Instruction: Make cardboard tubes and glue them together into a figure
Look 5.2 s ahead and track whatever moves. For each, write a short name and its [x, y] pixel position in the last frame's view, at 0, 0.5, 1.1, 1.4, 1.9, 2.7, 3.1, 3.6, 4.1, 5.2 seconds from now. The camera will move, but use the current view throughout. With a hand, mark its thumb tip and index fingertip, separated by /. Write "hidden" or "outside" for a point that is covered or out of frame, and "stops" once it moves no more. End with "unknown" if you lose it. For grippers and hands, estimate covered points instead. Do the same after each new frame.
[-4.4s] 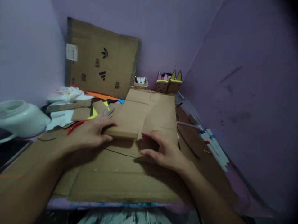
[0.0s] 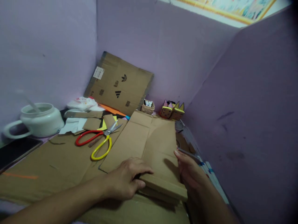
creased cardboard sheet: [148, 146] [146, 146] [146, 153] [146, 155] [147, 156] [153, 146] [151, 146] [151, 146] [167, 70] [124, 89]
cardboard tube: [163, 186] [163, 186] [138, 133] [108, 114] [107, 117] stops
left hand: [142, 186]/[153, 175] [141, 187]/[154, 176] [126, 138]/[128, 130] [103, 119]/[104, 113] [102, 119]/[101, 111] [129, 138]/[132, 133] [130, 140]/[133, 133] [130, 138]/[130, 132] [112, 127]/[112, 125] [112, 128]/[114, 131]
right hand: [174, 152]/[168, 148] [169, 155]/[167, 144] [170, 160]/[168, 147] [171, 160]/[169, 149] [173, 160]/[170, 147] [180, 154]/[181, 146] [180, 153]/[180, 144] [178, 154]/[175, 144] [165, 94]/[172, 90] [140, 94]/[144, 91]

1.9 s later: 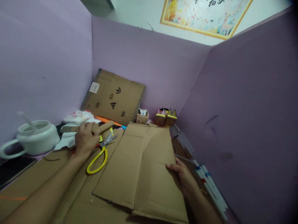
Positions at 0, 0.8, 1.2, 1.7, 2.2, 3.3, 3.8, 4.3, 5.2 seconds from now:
creased cardboard sheet: [142, 165] [148, 154] [147, 155] [146, 154] [154, 84] [119, 101] stops
cardboard tube: [103, 128] [101, 129] [101, 129] [101, 129] [101, 129] [101, 129] [101, 129] [99, 124] [123, 139]
left hand: [98, 131]/[97, 123] [124, 148]/[127, 143] [124, 150]/[128, 143] [124, 149]/[125, 142] [107, 138]/[107, 137] [107, 140]/[110, 143] [97, 134]/[95, 128] [97, 129]/[93, 128] [129, 145]/[126, 149]
right hand: [168, 166]/[164, 154] [173, 159]/[174, 152] [173, 158]/[173, 150] [171, 160]/[169, 150] [155, 104]/[161, 100] [134, 105]/[138, 101] unknown

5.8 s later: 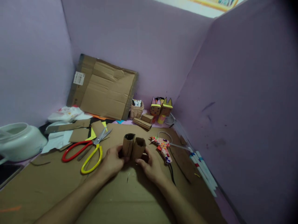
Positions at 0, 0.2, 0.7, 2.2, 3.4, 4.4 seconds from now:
cardboard tube: [128, 146] [128, 146] [128, 146] [114, 136] [120, 145] [121, 146]
cardboard tube: [138, 150] [137, 148] [138, 149] [125, 137] [130, 145] [132, 146]
cardboard tube: [142, 124] [142, 124] [142, 124] [141, 123] [139, 145] [140, 147]
left hand: [128, 158]/[130, 150] [127, 158]/[130, 150] [129, 157]/[131, 152] [124, 144]/[122, 141] [124, 158]/[126, 149] [121, 160]/[126, 152]
right hand: [138, 159]/[135, 147] [137, 160]/[134, 148] [137, 159]/[134, 148] [143, 126]/[146, 123] [135, 155]/[135, 148] [135, 158]/[136, 152]

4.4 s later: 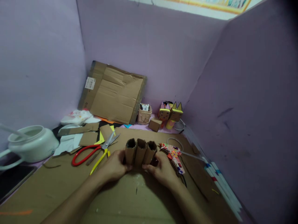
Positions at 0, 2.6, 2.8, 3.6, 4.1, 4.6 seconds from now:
cardboard tube: [130, 152] [136, 125] stops
cardboard tube: [140, 152] [141, 149] [141, 149] [141, 150] [138, 146] [140, 151]
cardboard tube: [149, 154] [151, 151] [151, 149] [153, 148] [155, 147] [151, 150]
left hand: [130, 168]/[135, 158] [139, 161]/[143, 146] [146, 157]/[146, 151] [142, 154]/[143, 156] [140, 159]/[141, 149] [140, 163]/[144, 151]
right hand: [144, 166]/[145, 160] [144, 163]/[144, 155] [146, 158]/[144, 149] unknown

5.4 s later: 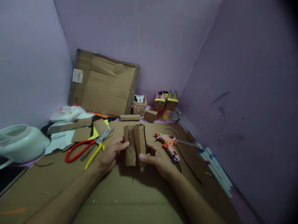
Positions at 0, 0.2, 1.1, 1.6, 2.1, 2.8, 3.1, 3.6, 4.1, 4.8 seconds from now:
cardboard tube: [129, 146] [129, 145] [138, 152] [138, 157] [138, 157] [117, 138] [121, 143] [127, 144] [131, 141] [132, 142]
cardboard tube: [141, 145] [141, 145] [128, 142] [130, 138] [130, 138] [130, 138] [134, 142] [136, 142] [138, 142] [142, 142]
left hand: [133, 144]/[136, 139] [133, 144]/[136, 139] [142, 154]/[139, 147] [144, 157]/[142, 151] [143, 156]/[141, 151] [121, 135]/[119, 135] [124, 141]/[123, 140] [129, 139]/[129, 141] [130, 149]/[134, 139] [129, 151]/[135, 143]
right hand: [139, 157]/[134, 144] [139, 156]/[135, 145] [134, 154]/[140, 157] [144, 146]/[148, 158] [141, 148]/[144, 150] [157, 148]/[153, 154] [143, 141]/[143, 148] [139, 147]/[135, 144] unknown

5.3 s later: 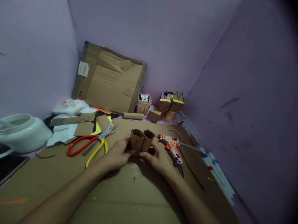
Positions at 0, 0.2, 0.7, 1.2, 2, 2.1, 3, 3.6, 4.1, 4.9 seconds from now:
cardboard tube: [134, 116] [134, 116] [134, 116] [134, 116] [134, 116] [134, 116] [126, 141] [127, 142] [128, 142] [131, 127]
cardboard tube: [136, 141] [136, 142] [136, 142] [136, 143] [135, 143] [136, 142] [136, 144] [136, 144] [138, 144] [139, 129]
cardboard tube: [147, 142] [147, 142] [146, 143] [147, 143] [146, 143] [146, 142] [146, 144] [146, 143] [146, 143] [146, 130]
left hand: [134, 152]/[140, 142] [135, 152]/[140, 143] [138, 154]/[140, 143] [123, 140]/[134, 127] [134, 118]/[134, 114] [134, 118]/[134, 114] [125, 151]/[129, 140] [124, 154]/[129, 143] [124, 153]/[130, 143] [131, 138]/[133, 130]
right hand: [140, 153]/[141, 146] [139, 153]/[141, 147] [138, 154]/[141, 148] [139, 155]/[140, 147] [139, 155]/[139, 146] [139, 155]/[139, 146] [139, 154]/[139, 148] [139, 154]/[139, 149] [139, 154]/[139, 150] [139, 139]/[140, 132]

